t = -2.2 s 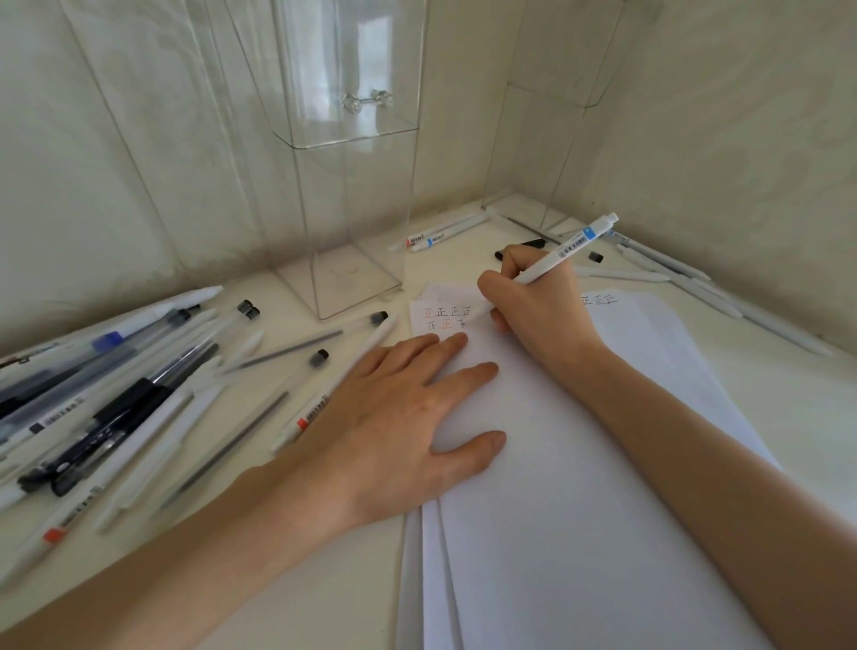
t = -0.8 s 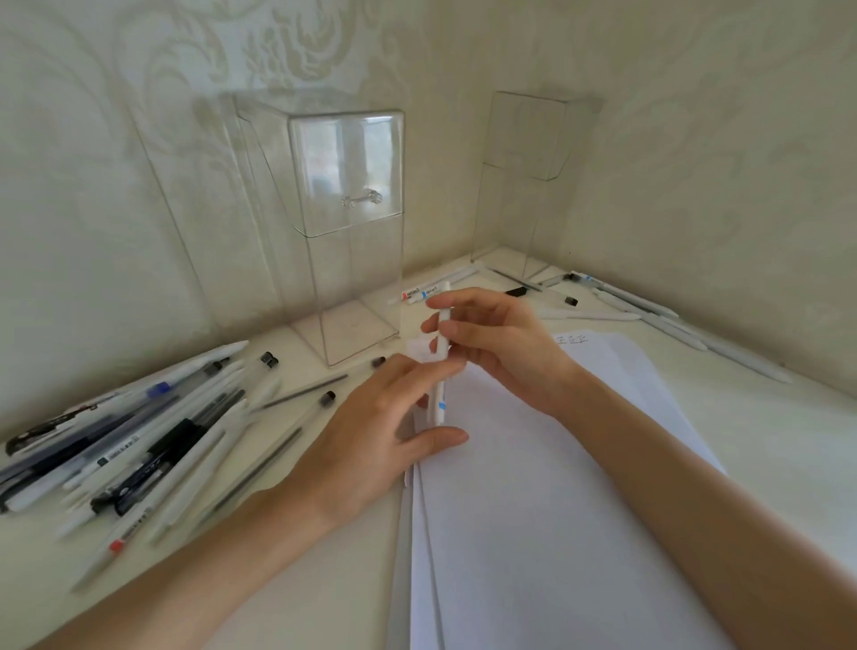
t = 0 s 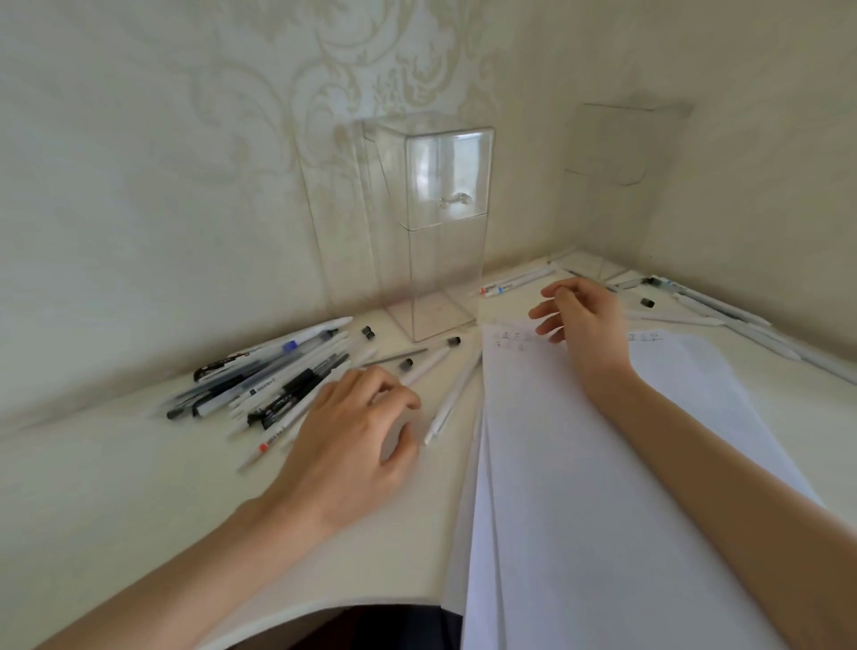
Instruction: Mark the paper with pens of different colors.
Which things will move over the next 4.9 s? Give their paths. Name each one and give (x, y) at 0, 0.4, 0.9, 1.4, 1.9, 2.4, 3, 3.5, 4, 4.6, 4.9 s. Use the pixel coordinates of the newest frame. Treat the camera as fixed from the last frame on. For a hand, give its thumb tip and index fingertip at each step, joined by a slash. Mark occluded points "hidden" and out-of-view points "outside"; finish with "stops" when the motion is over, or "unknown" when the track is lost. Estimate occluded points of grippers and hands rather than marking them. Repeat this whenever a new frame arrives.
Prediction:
white pen with blue label: (520, 281) (520, 281) (500, 281) (514, 248) (613, 281) (592, 300) (599, 298) (584, 302) (586, 303) (603, 318) (530, 345)
left hand: (410, 426)/(415, 414) (537, 388)/(529, 353) (531, 388)/(532, 353) (537, 391)/(532, 355) (536, 394)/(530, 358) (526, 394)/(518, 379) (524, 392)/(531, 382) (524, 391)/(532, 380) (525, 392)/(532, 381) (537, 385)/(531, 361) (552, 403)/(519, 320)
right hand: (563, 299)/(543, 298) (548, 278)/(533, 276) (505, 279)/(497, 269) (512, 252)/(515, 247) (569, 272)/(605, 292) (554, 279)/(552, 304) (539, 328)/(554, 332) (531, 334)/(554, 334) (530, 334)/(550, 337) (527, 298)/(541, 314) (540, 318)/(518, 289)

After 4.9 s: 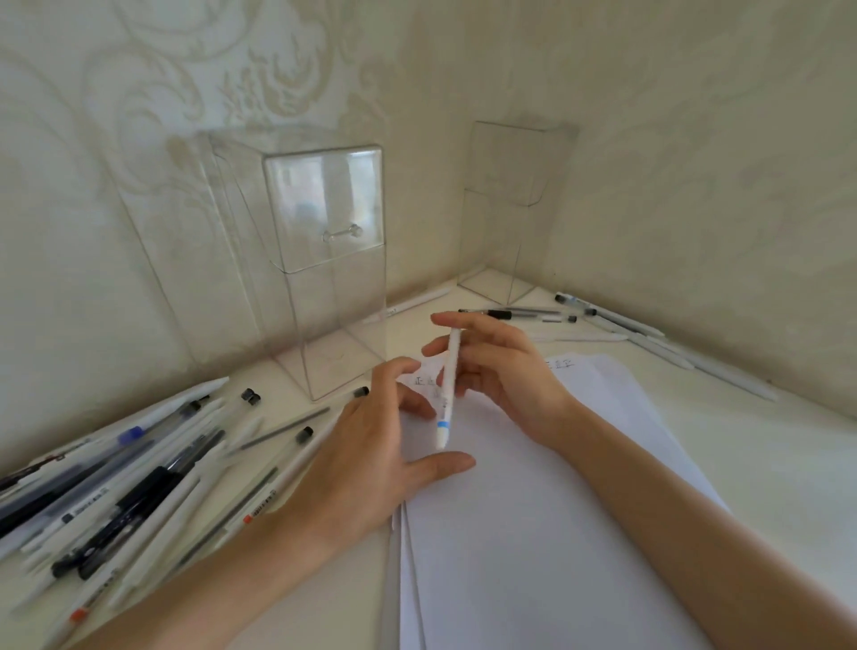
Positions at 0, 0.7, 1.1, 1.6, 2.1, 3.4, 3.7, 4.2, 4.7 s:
white pen with blue label: (449, 386) (410, 391) (313, 464) (293, 499) stops
white pen with red label: (581, 338) (581, 338) (581, 338) (558, 334) (539, 305) (529, 334) stops
left hand: (481, 470)/(434, 370) (455, 475)/(445, 411) (309, 517)/(326, 485) (525, 451)/(522, 419) (523, 470)/(519, 451) (492, 501)/(504, 414) stops
right hand: (457, 356)/(430, 325) (448, 332)/(431, 298) (447, 354)/(420, 334) (571, 326)/(552, 311) (522, 305)/(536, 313) (473, 360)/(494, 364) stops

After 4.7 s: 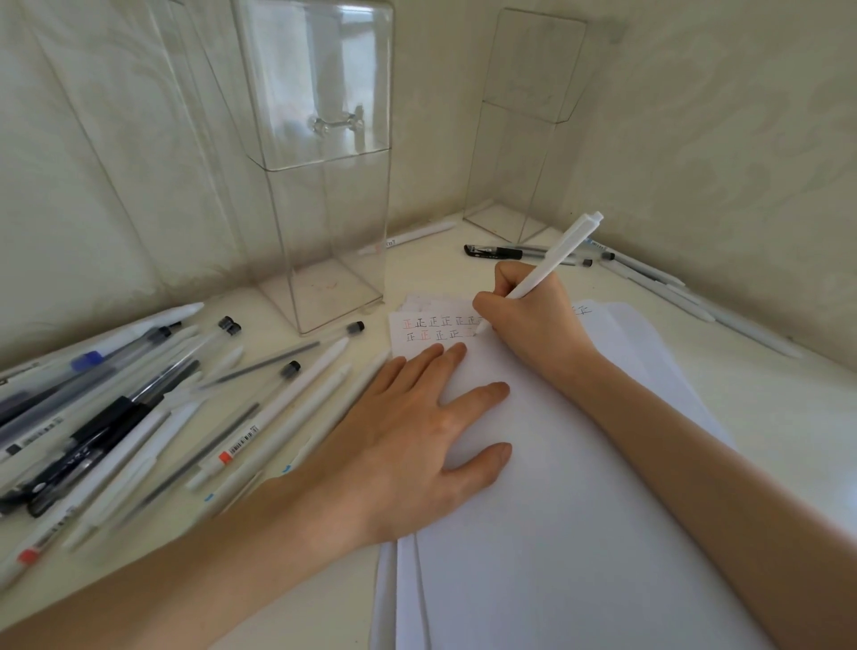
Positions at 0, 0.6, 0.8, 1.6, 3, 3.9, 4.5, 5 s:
white pen with red label: (541, 269) (496, 329) (478, 348) (304, 431) (295, 435) stops
clear pen with black grip: (526, 255) (526, 255) (526, 255) (526, 255) (493, 258) (516, 304) (607, 256) (548, 277)
pen cap with black clip: (481, 251) (481, 251) (481, 251) (481, 251) (435, 270) (446, 338) (456, 354) hidden
left hand: (507, 446)/(516, 359) (512, 441)/(471, 328) (521, 446)/(515, 359) (294, 464)/(314, 428) (462, 325)/(446, 272) (480, 335)/(479, 321) (523, 370)/(474, 324) (521, 384)/(506, 326)
right hand: (480, 303)/(511, 303) (505, 294)/(480, 257) (469, 293)/(456, 270) (466, 301)/(431, 267) (495, 259)/(486, 255) (499, 299)/(507, 311) (583, 236)/(547, 258) (483, 289)/(518, 299)

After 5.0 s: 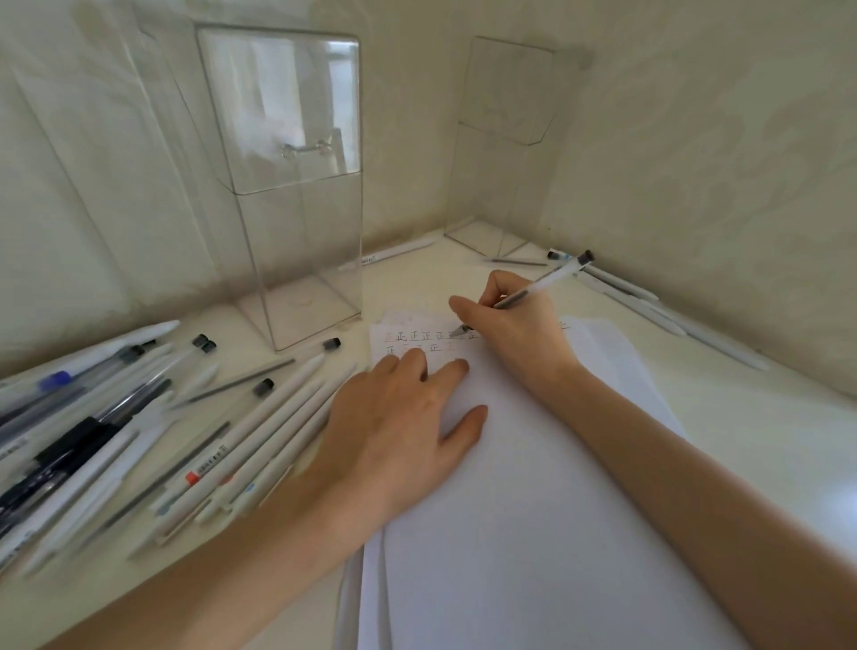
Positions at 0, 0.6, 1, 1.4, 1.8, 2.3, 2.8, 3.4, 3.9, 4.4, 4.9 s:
clear pen with black grip: (522, 293) (531, 290) (533, 289) (527, 288) (548, 294) (538, 292) (509, 306) (313, 376) (283, 394) stops
pen cap with black clip: hidden hidden hidden hidden (421, 338) (426, 346) (424, 354) (264, 394) (232, 438) stops
left hand: (491, 400)/(479, 342) (480, 400)/(458, 373) (485, 396)/(466, 361) (486, 394)/(471, 348) (433, 352)/(426, 353) (445, 357)/(429, 360) (442, 354)/(442, 373) (270, 410)/(257, 428) (400, 398)/(391, 374) (440, 406)/(430, 390) (444, 405)/(435, 392)
right hand: (458, 305)/(491, 316) (476, 311)/(500, 313) (478, 312)/(504, 315) (477, 313)/(498, 316) (473, 275)/(503, 298) (490, 263)/(492, 315) (466, 310)/(444, 320) (521, 208)/(467, 264) (499, 275)/(496, 291) (390, 256)/(376, 240) (396, 254)/(394, 245)

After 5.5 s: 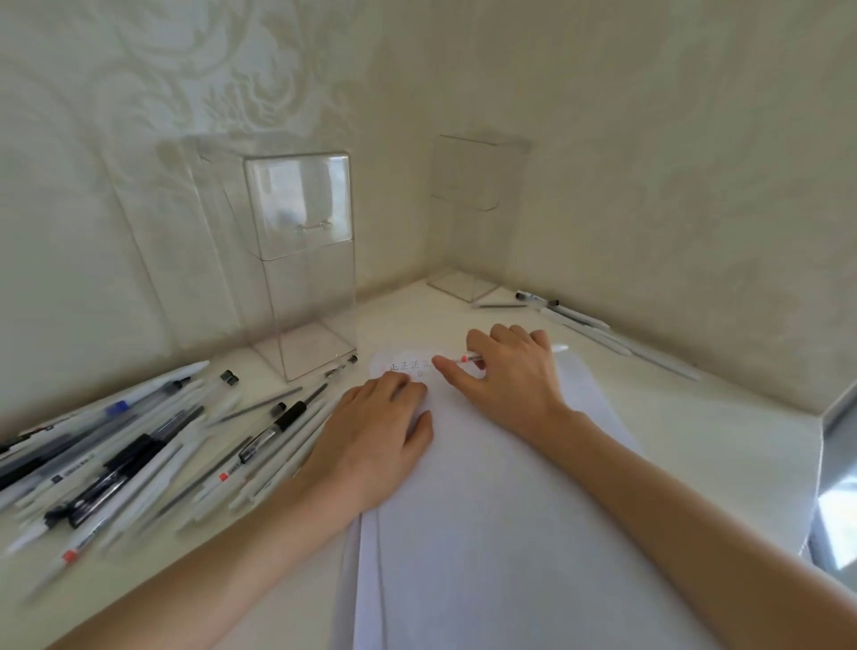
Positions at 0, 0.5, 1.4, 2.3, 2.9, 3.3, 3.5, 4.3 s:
white pen with red label: (509, 354) (490, 339) (511, 316) (507, 318) (504, 322) (505, 346) (440, 356) (337, 367)
left hand: (430, 412)/(426, 389) (426, 415)/(416, 406) (473, 433)/(485, 381) (472, 430)/(485, 383) (472, 429)/(487, 386) (454, 399)/(440, 376) (473, 417)/(447, 338) (342, 398)/(348, 388)
right hand: (440, 355)/(476, 365) (476, 324)/(483, 308) (465, 342)/(487, 342) (460, 347)/(478, 346) (456, 351)/(475, 350) (446, 330)/(460, 330) (466, 334)/(450, 311) (438, 325)/(419, 297)

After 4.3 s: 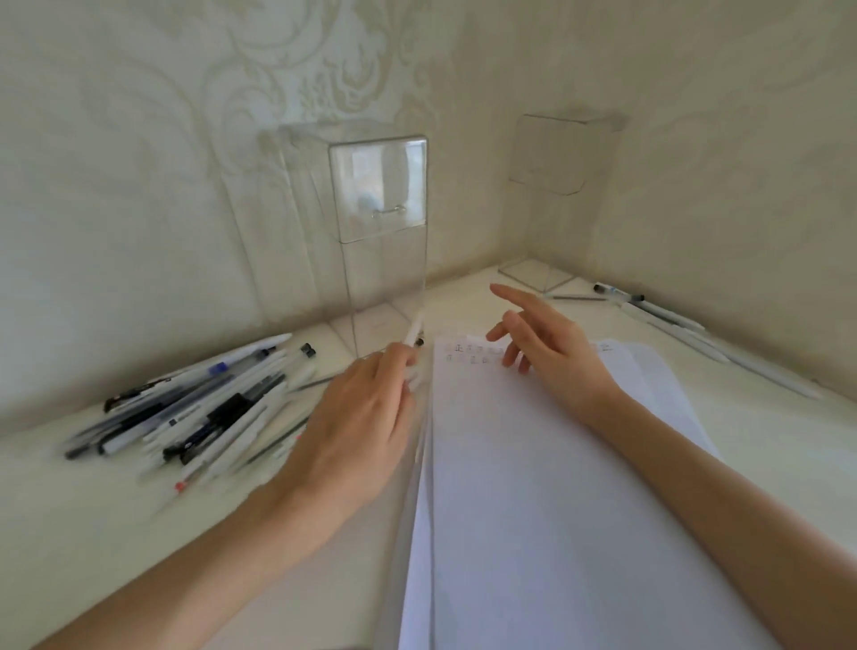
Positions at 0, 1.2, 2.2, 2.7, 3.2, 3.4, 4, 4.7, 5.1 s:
white pen with red label: (404, 348) (363, 433) stops
frosted pen with black end: (583, 298) (575, 295) (520, 324) (555, 359) (601, 329) (609, 322) (568, 310) stops
left hand: (407, 379)/(413, 369) (536, 425)/(559, 403) (481, 357)/(480, 364) (523, 384)/(507, 396) (541, 395)/(501, 357) (550, 416)/(528, 366) (544, 398)/(523, 367) stops
right hand: (506, 314)/(489, 284) (585, 290)/(574, 283) (532, 335)/(523, 357) (526, 363)/(523, 376) (578, 319)/(550, 334) (534, 326)/(552, 340) (524, 338)/(543, 338) stops

